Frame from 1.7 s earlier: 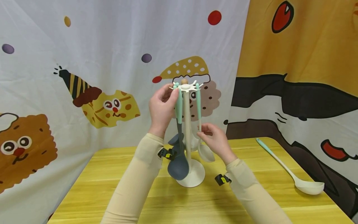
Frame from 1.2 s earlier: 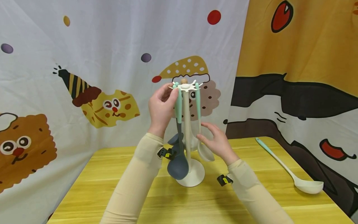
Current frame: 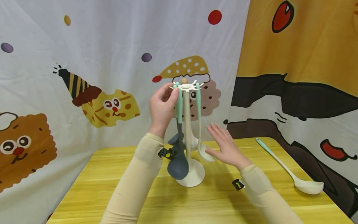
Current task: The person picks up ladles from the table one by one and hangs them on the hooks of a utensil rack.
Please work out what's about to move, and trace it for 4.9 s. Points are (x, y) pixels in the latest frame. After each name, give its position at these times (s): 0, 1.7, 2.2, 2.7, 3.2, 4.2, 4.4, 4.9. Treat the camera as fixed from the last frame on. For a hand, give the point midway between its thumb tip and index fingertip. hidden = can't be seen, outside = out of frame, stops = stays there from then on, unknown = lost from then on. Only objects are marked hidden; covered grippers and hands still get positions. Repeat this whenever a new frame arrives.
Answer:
right hand: (208, 139) (235, 149) (243, 151) (250, 151) (258, 153) (270, 155) (274, 157) (278, 165)

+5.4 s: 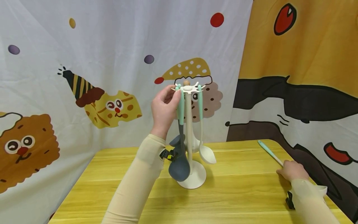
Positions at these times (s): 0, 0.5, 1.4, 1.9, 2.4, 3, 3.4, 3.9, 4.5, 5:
large white ladle with mint green handle: (293, 175) (293, 175) hidden hidden (287, 172) (276, 166) (270, 163) (261, 159) (253, 154) (246, 146)

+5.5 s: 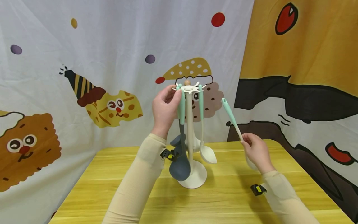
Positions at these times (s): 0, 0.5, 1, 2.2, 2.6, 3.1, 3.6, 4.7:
large white ladle with mint green handle: (241, 138) (235, 132) (231, 130) (218, 130) (215, 131) (209, 133) (206, 134) (204, 134)
right hand: (244, 140) (238, 137) (234, 135) (220, 139) (217, 140) (211, 143) (208, 144) unknown

